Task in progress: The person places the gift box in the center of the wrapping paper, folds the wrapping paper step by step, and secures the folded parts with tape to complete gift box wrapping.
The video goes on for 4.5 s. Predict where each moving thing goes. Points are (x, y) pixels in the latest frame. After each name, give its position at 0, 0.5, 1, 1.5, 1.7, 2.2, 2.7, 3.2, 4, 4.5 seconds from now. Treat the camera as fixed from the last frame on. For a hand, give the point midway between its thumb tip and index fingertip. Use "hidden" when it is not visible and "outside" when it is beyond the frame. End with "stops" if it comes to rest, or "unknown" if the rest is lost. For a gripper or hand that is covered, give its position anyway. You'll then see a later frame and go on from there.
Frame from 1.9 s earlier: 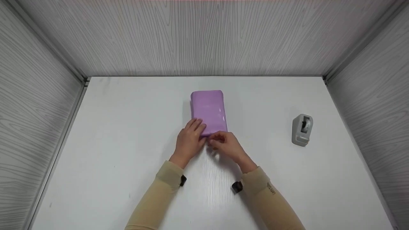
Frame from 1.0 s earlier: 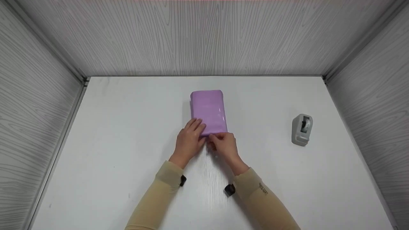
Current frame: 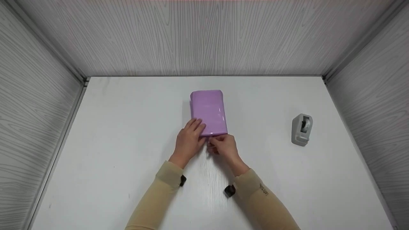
left hand: (203, 128) (203, 128) (203, 128) (203, 128) (203, 129) (195, 117) (194, 120) (195, 120) (197, 126) unknown
right hand: (207, 138) (207, 137) (207, 138) (211, 141) (220, 137) (225, 120) (220, 115) (221, 117) (224, 125) unknown

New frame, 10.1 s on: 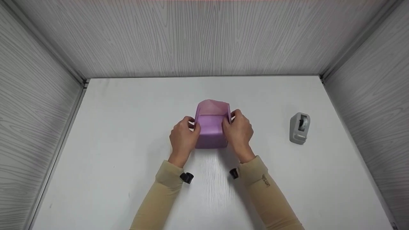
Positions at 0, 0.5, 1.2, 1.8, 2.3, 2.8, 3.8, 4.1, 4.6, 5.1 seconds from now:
right hand: (225, 115) (226, 118) (229, 126) (229, 125) (229, 121) (228, 120) (228, 114) (228, 111) (226, 107) (222, 119)

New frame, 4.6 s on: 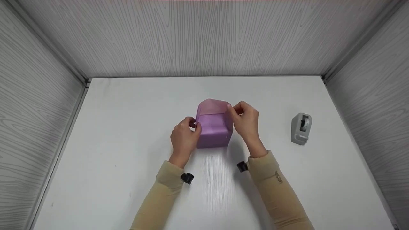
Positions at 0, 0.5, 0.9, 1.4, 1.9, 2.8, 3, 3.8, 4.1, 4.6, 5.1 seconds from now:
left hand: (195, 120) (194, 120) (194, 118) (193, 111) (193, 112) (196, 122) stops
right hand: (228, 107) (223, 119) (224, 120) (223, 120) (224, 120) (230, 126) (230, 126) (230, 109) (229, 111) (228, 121) (226, 122)

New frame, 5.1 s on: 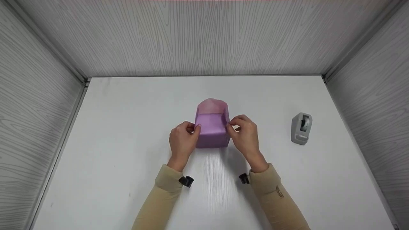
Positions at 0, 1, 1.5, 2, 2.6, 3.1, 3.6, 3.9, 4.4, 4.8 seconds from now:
right hand: (226, 122) (212, 124) (214, 120) (225, 127) (221, 130) (211, 127) (207, 126) (219, 122) (224, 115) (222, 113)

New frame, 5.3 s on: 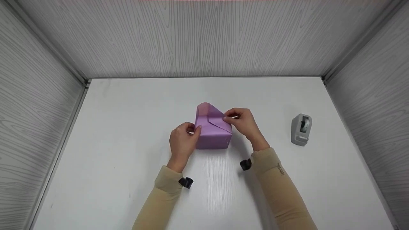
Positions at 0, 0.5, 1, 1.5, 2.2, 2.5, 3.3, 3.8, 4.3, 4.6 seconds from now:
right hand: (221, 114) (219, 114) (218, 113) (217, 112) (214, 109) (213, 107) (210, 103) (210, 102) (222, 104) (222, 121)

